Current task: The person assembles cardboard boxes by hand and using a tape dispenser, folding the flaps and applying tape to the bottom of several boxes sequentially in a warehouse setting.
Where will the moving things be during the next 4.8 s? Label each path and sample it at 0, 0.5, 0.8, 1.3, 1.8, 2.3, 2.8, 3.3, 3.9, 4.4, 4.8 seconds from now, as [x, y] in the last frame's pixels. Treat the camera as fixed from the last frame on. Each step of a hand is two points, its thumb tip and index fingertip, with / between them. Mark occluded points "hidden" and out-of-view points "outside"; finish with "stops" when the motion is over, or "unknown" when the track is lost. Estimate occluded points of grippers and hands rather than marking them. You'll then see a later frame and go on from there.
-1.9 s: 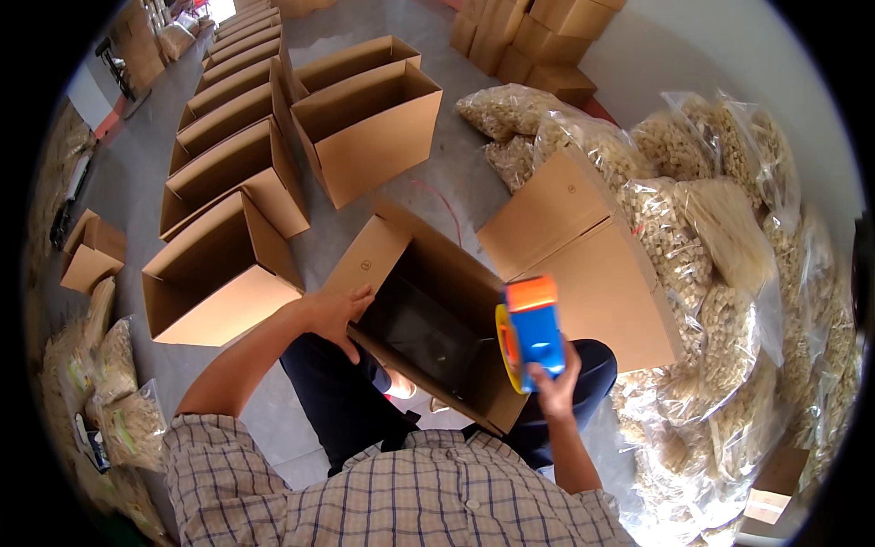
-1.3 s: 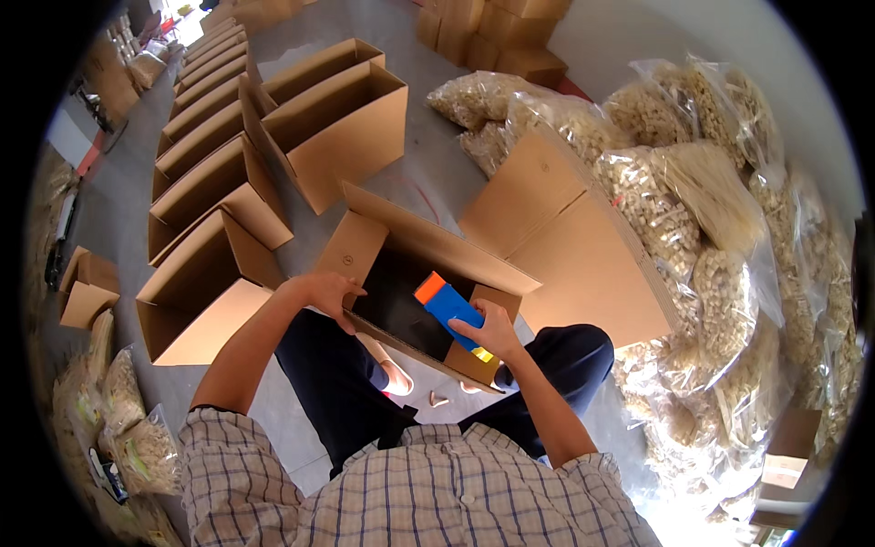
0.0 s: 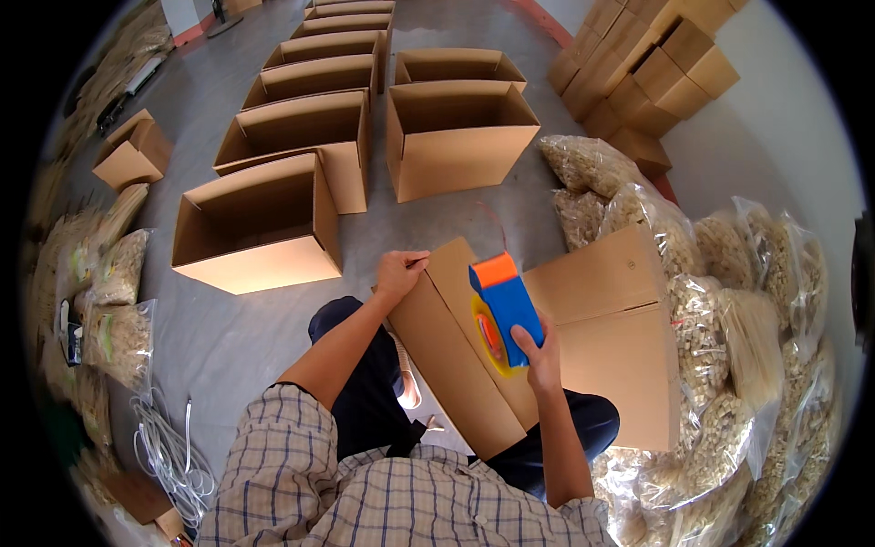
blue and orange tape dispenser: [503, 312] [468, 315] [461, 313] [479, 341] [475, 335] [503, 380] [511, 405] [528, 431] [472, 402] [530, 384] [631, 288]
brown cardboard box: [458, 345] [464, 346] [467, 345] [462, 338] [462, 342] [460, 343] [460, 317] [434, 281] [438, 274] [451, 290] [495, 160]
left hand: [423, 260]/[426, 253] [418, 254]/[420, 254] [439, 264]/[442, 277] [388, 228]/[385, 230] [413, 274]/[409, 288] [426, 245]/[411, 263] [440, 257]/[433, 224] [455, 286]/[449, 249] [455, 263]/[443, 230] [418, 212]/[390, 199] [342, 198]/[316, 174]
right hand: [512, 327]/[514, 314] [476, 331]/[476, 317] [471, 333]/[470, 319] [485, 362]/[487, 349] [481, 354]/[485, 345] [513, 398]/[512, 392] [519, 418]/[520, 418] [530, 439]/[531, 437] [470, 385]/[473, 403] [543, 367]/[533, 375] [627, 303]/[628, 296]

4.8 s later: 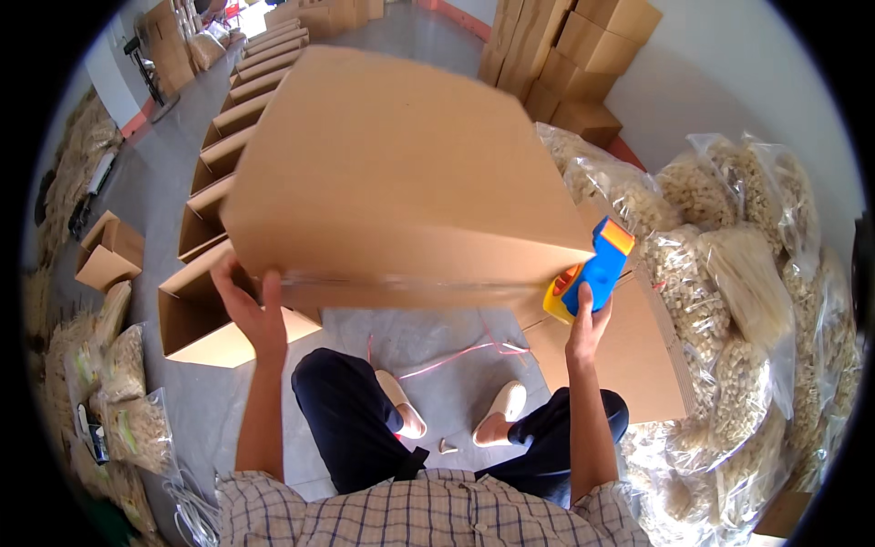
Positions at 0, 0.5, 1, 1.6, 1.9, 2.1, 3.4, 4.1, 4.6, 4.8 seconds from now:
blue and orange tape dispenser: [592, 271] [636, 328] [690, 369] [670, 367] [662, 379] [679, 391] [442, 412] [566, 406] [500, 420] [477, 398]
brown cardboard box: [403, 191] [431, 202] [426, 201] [402, 171] stops
brown cardboard box: [622, 342] [622, 342] [622, 342] [622, 342] [595, 313] [593, 323] [385, 359] [438, 353] [463, 369] [460, 374]
left hand: [273, 271]/[246, 256] [393, 311]/[421, 308] [377, 223]/[392, 225] [503, 246]/[505, 222] [603, 341]/[628, 326] [596, 336]/[606, 333] [325, 257]/[325, 254] [324, 282]/[340, 260] [377, 331]/[380, 305] [379, 375]/[389, 323]
right hand: [590, 288]/[593, 279] [623, 347]/[635, 334] [662, 384]/[690, 379] [644, 378]/[671, 372] [635, 393]/[668, 385] [653, 404]/[682, 403] [428, 454]/[464, 410] [547, 415]/[574, 413] [491, 457]/[520, 431] [474, 418]/[495, 398]

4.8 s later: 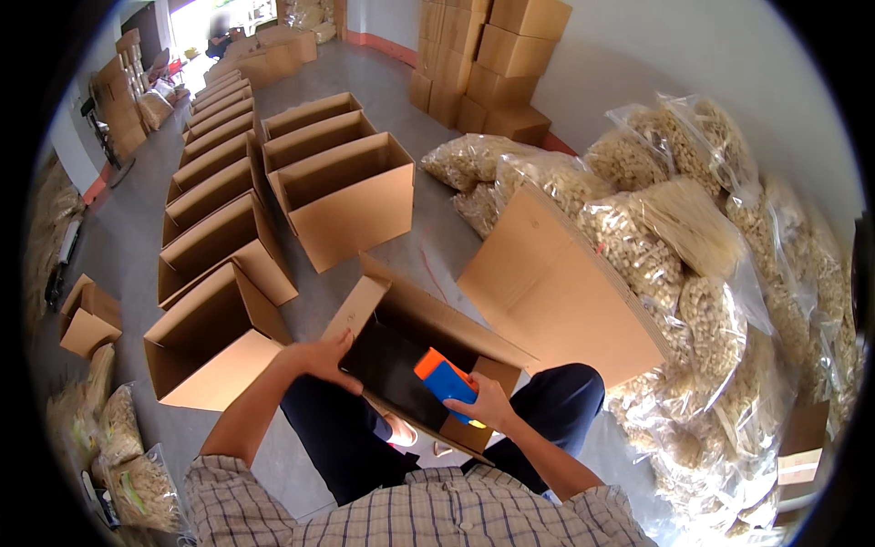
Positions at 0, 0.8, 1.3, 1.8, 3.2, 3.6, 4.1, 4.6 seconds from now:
blue and orange tape dispenser: [448, 384] [449, 354] [405, 314] [390, 343] [412, 355] [434, 369] [475, 391] [526, 407]
brown cardboard box: [424, 358] [418, 364] [409, 369] [401, 364] [406, 358] [407, 356] [388, 332] [369, 317]
left hand: [354, 381]/[354, 332] [352, 305]/[341, 292] [351, 308]/[352, 298] [345, 309]/[345, 301] [350, 321]/[351, 331] [351, 296]/[346, 318] [364, 305]/[345, 280] [387, 325]/[360, 289]
right hand: [450, 402]/[466, 382] [450, 368]/[459, 358] [422, 327]/[420, 317] [406, 344]/[404, 340] [427, 363]/[428, 357] [451, 376]/[452, 371] [488, 398]/[495, 395] [528, 407]/[535, 408]

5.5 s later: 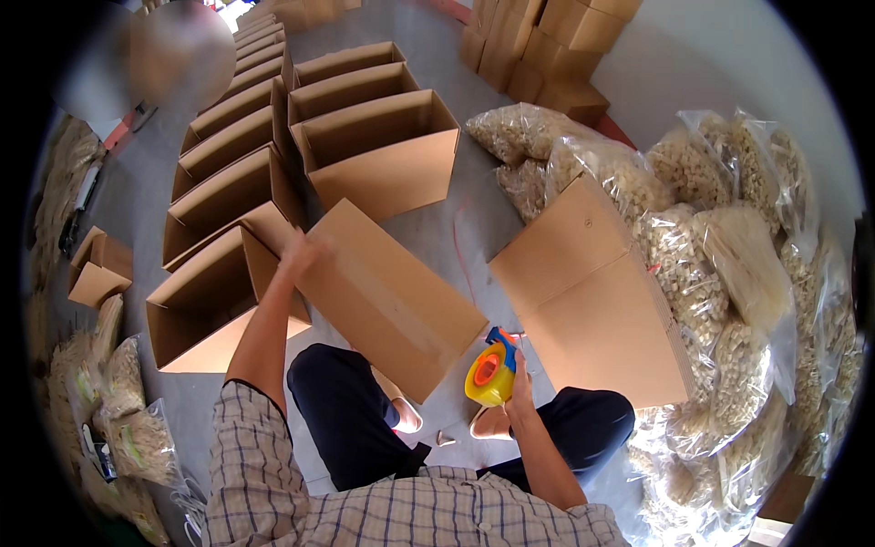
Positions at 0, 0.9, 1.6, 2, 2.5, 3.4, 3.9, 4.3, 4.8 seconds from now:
blue and orange tape dispenser: [492, 369] [574, 312] [688, 351] [670, 333] [662, 359] [621, 357] [441, 408] [495, 385] [597, 428]
brown cardboard box: [390, 298] [386, 211] [404, 195] [357, 154] stops
brown cardboard box: [593, 294] [593, 294] [593, 294] [593, 294] [576, 303] [408, 311] [379, 350] [396, 353] [443, 346]
left hand: [331, 240]/[313, 229] [317, 303]/[318, 298] [368, 214]/[382, 215] [349, 177]/[362, 181] [585, 305]/[612, 283] [377, 288]/[383, 287] [296, 248]/[287, 250] [297, 261]/[279, 255] [343, 286]/[365, 255]
right hand: [519, 350]/[501, 356] [580, 326]/[580, 311] [664, 365]/[689, 364] [644, 345]/[667, 343] [633, 372]/[667, 365] [602, 392]/[617, 362] [429, 454]/[464, 406] [471, 414]/[512, 391] [572, 458]/[592, 432]

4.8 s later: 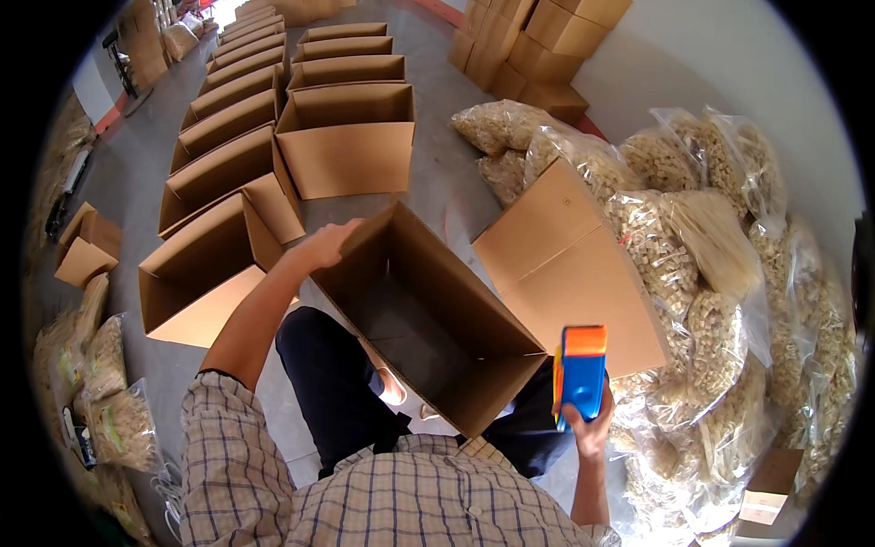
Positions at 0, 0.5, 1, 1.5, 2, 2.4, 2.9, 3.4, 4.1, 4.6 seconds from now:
blue and orange tape dispenser: [581, 373] [452, 349] [506, 262] [439, 316] [399, 248] [409, 296] [409, 305] [423, 323] [422, 326] [503, 417]
brown cardboard box: [427, 317] [427, 318] [421, 318] [418, 329] [423, 330] [418, 324] [410, 325] [409, 319] [415, 331] [417, 327]
left hand: [336, 250]/[358, 221] [339, 344]/[360, 289] [377, 283]/[355, 231] [367, 247]/[371, 241] [370, 254]/[376, 244] [360, 244]/[360, 231] [386, 263]/[388, 272] [336, 219]/[332, 222] [358, 261]/[355, 270] [362, 245]/[355, 262]
right hand: [560, 402]/[576, 380] [446, 371]/[463, 352] [519, 264]/[516, 262] [433, 343]/[452, 324] [409, 272]/[406, 264] [422, 306]/[420, 295] [423, 319]/[418, 304] [432, 341]/[434, 328] [432, 346]/[433, 332] [509, 429]/[509, 421]

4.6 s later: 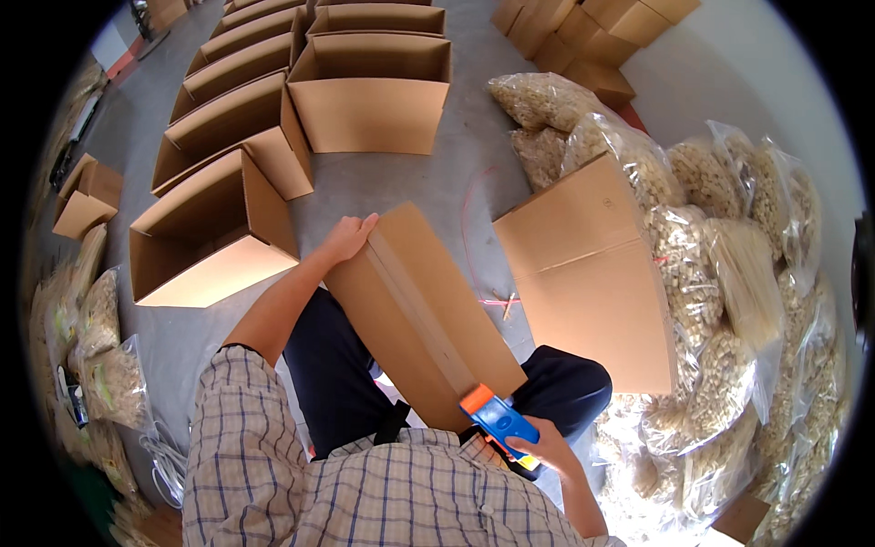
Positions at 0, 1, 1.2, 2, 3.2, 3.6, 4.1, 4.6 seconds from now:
blue and orange tape dispenser: [500, 427] [484, 380] [433, 352] [547, 297] [674, 339] [665, 335] [658, 349] [684, 389]
brown cardboard box: [424, 317] [390, 252] [385, 241] [404, 240] [422, 158] [414, 106] [413, 117] [413, 117]
brown cardboard box: [588, 273] [588, 273] [588, 273] [588, 273] [588, 273] [588, 273] [574, 274] [547, 274]
right hand: [505, 442]/[506, 430] [470, 368]/[489, 375] [414, 344]/[438, 349] [552, 291]/[549, 293] [644, 345]/[675, 344] [638, 341]/[662, 343] [628, 355]/[663, 356] [668, 395]/[678, 390]

